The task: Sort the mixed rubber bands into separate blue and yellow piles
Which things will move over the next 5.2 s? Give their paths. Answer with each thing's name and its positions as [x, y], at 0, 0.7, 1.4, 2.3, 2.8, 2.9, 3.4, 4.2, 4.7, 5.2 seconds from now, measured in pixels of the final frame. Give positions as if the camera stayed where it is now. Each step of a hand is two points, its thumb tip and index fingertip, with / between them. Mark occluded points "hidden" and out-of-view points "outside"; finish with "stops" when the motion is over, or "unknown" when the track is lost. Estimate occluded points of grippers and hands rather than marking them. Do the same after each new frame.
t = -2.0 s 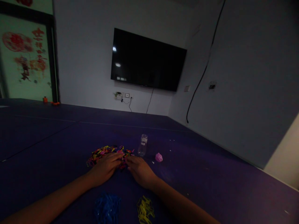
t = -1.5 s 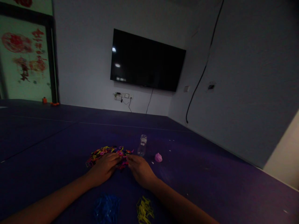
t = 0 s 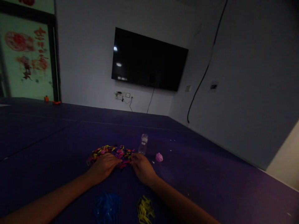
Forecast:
left hand: [117, 163]/[123, 164] [116, 164]/[124, 163] [118, 164]/[124, 164] [116, 166]/[121, 171] [116, 166]/[124, 166] [116, 166]/[124, 166] [116, 165]/[121, 169] [117, 166]/[120, 171] [116, 162]/[119, 166] [122, 171]/[122, 165]
right hand: [132, 163]/[129, 161] [131, 165]/[129, 169] [129, 168]/[123, 167] [129, 170]/[123, 165] [129, 169]/[122, 162] [129, 169]/[122, 163] [129, 168]/[123, 163] [128, 170]/[123, 163] [129, 168]/[124, 164] [126, 173]/[121, 172]

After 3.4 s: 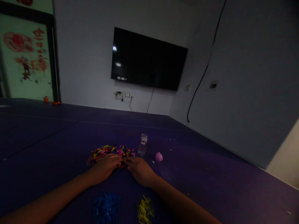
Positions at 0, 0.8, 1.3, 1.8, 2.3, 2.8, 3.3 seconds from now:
yellow rubber band: hidden hidden [125, 161] [122, 166] [124, 170] [145, 201] hidden
left hand: [116, 165]/[121, 168] [116, 166]/[120, 171] [116, 161]/[119, 166] [122, 171]/[122, 165] [122, 170]/[122, 163] [121, 163]/[123, 160] [114, 155]/[117, 153]
right hand: [129, 168]/[123, 163] [128, 170]/[122, 162] [128, 168]/[123, 164] [125, 173]/[121, 172] [127, 173]/[124, 175] [150, 199]/[148, 205] [147, 198]/[146, 200]

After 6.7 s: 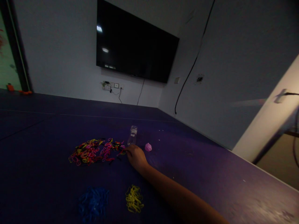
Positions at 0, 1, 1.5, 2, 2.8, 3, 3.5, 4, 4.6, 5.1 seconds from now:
right hand: [128, 152]/[123, 152] [123, 152]/[122, 153] [127, 152]/[118, 149] [119, 150]/[116, 152] [120, 153]/[118, 157] [120, 153]/[116, 156] [120, 153]/[117, 156] [121, 150]/[117, 154] [123, 151]/[117, 151] [122, 149]/[116, 148]

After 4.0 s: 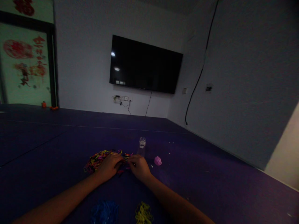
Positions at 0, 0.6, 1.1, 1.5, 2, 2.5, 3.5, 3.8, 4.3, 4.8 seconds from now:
yellow rubber band: [127, 161] [129, 162] [129, 158] [128, 160] [125, 162] [138, 194] [139, 203] stops
left hand: [119, 164]/[124, 165] [118, 167]/[125, 163] [120, 163]/[121, 165] [121, 160]/[121, 164] [122, 163]/[124, 166] [126, 166]/[126, 166] [125, 166]/[128, 163] [124, 166]/[127, 162] [123, 165]/[125, 164] [122, 164]/[124, 163]
right hand: [129, 162]/[126, 166] [132, 164]/[126, 163] [131, 162]/[125, 161] [129, 163]/[125, 163] [127, 164]/[122, 164] [144, 200]/[141, 197] [131, 164]/[124, 157] [129, 167]/[124, 159] [131, 166]/[126, 166] [129, 166]/[122, 162]

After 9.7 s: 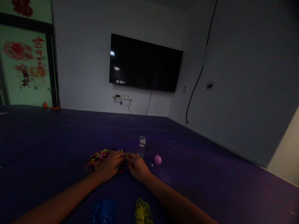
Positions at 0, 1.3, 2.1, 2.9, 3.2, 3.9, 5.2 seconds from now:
yellow rubber band: [127, 154] hidden [127, 158] [129, 173] [138, 195] [130, 218] [130, 218]
left hand: [120, 162]/[128, 159] [125, 162]/[128, 156] [123, 163]/[129, 164] [120, 158]/[124, 157] [116, 151]/[119, 150] [121, 157]/[123, 152] [121, 157]/[122, 152]
right hand: [130, 164]/[122, 163] [131, 161]/[125, 161] [129, 160]/[124, 161] [131, 175]/[129, 174] [142, 198]/[141, 199] [127, 157]/[125, 160] [125, 214]/[131, 198]

